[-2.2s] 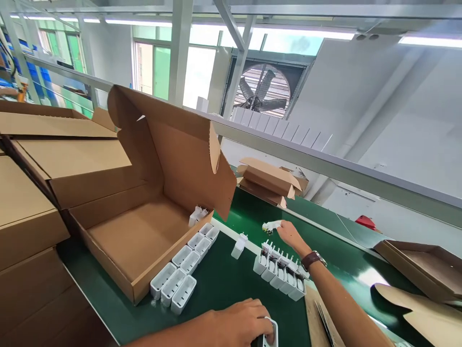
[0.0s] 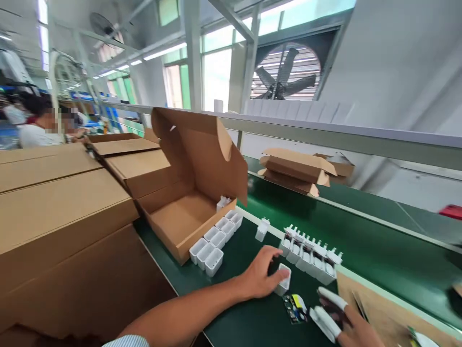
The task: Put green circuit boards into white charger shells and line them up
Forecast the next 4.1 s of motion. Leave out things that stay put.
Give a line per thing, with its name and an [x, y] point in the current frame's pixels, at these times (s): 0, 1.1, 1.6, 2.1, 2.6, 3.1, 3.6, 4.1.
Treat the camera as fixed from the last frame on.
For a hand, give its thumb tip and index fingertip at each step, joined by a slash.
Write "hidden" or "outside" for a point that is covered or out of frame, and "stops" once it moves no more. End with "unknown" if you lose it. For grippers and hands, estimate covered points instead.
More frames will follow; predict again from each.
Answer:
green circuit board with white plug cap: [296, 307] [296, 307] [296, 307] [306, 294] [310, 291] [311, 285] stops
row of white chargers: [310, 257] [327, 226] [309, 211] stops
left hand: [289, 275]/[285, 254] [307, 211]/[306, 213] [306, 224]/[308, 226] [304, 310]/[301, 272] [286, 301]/[290, 261] [287, 287]/[296, 260] [284, 288]/[298, 265] [286, 290]/[298, 263]

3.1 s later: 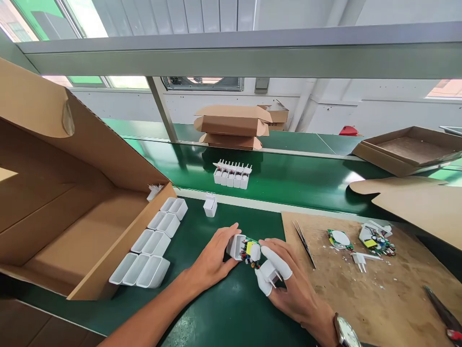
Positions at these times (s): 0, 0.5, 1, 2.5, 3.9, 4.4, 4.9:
white charger shell: [235, 247] [237, 250] [238, 250] [247, 250] [251, 255] [251, 247] [253, 246]
left hand: [238, 254]/[240, 226] [235, 256]/[242, 231] [238, 256]/[242, 230] [244, 261]/[238, 234] [252, 271]/[244, 238] [258, 278]/[229, 221] [254, 272]/[232, 224]
right hand: [268, 266]/[263, 246] [267, 268]/[257, 245] [265, 265]/[258, 241] [263, 262]/[247, 256] [257, 249]/[243, 249] [261, 255]/[252, 245] [259, 248]/[255, 238]

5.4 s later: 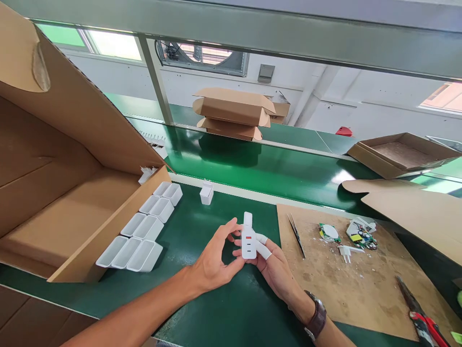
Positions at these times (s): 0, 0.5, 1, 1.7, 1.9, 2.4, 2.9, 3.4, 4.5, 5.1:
white charger shell: [248, 243] [249, 243] [246, 242] [250, 234] [247, 245] [245, 243] [234, 231] [220, 203] [259, 225] [254, 228]
white charger with plug cap: [206, 194] [206, 194] [206, 194] [206, 194] [206, 194] [206, 194] [206, 194] [207, 195] [247, 220] [242, 222]
left hand: [242, 252]/[236, 219] [242, 253]/[237, 219] [248, 260]/[234, 217] [247, 260]/[234, 214] [242, 253]/[235, 221] [243, 254]/[238, 220] [234, 236]/[234, 212] [221, 209]/[206, 183] [249, 213]/[242, 205] [248, 215]/[238, 198]
right hand: [253, 240]/[243, 235] [253, 240]/[242, 234] [254, 240]/[247, 231] [255, 239]/[252, 228] [253, 241]/[244, 232] [251, 242]/[244, 233] [249, 252]/[242, 235] [252, 260]/[244, 244] [243, 230]/[252, 202] [239, 235]/[244, 203]

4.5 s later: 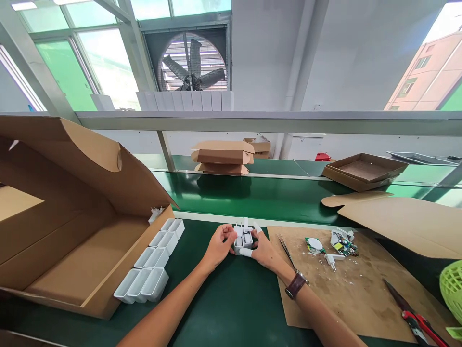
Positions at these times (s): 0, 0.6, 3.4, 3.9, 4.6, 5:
white charger shell: [248, 241] [245, 244] [265, 232] stops
white charger with plug cap: [238, 238] [234, 242] [256, 230] stops
pair of white chargers: hidden hidden [203, 241] [237, 264] stops
left hand: [239, 233]/[235, 228] [239, 235]/[232, 224] [204, 255]/[193, 235] [240, 288]/[235, 241] [234, 244]/[234, 240] [247, 285]/[231, 233]

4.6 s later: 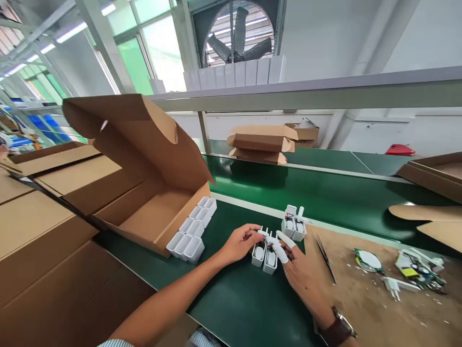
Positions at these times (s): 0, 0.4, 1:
pair of white chargers: [264, 254] [264, 251] [274, 216]
left hand: [262, 233]/[262, 229] [273, 277]/[260, 221] [284, 230]/[267, 198]
right hand: [273, 241]/[270, 231] [275, 242]/[272, 230] [295, 237]/[303, 221]

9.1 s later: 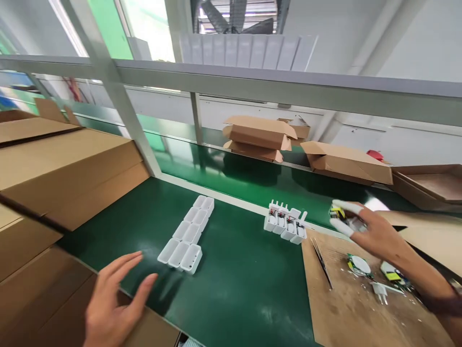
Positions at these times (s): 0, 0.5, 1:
green circuit board with white plug cap: [341, 214] [279, 278] [275, 266]
white charger shell: [191, 258] [195, 262] [258, 249]
left hand: [160, 271]/[153, 257] [196, 269]/[193, 276] [257, 260]/[255, 261]
right hand: [328, 220]/[323, 205] [279, 293]/[268, 257] [284, 275]/[272, 249]

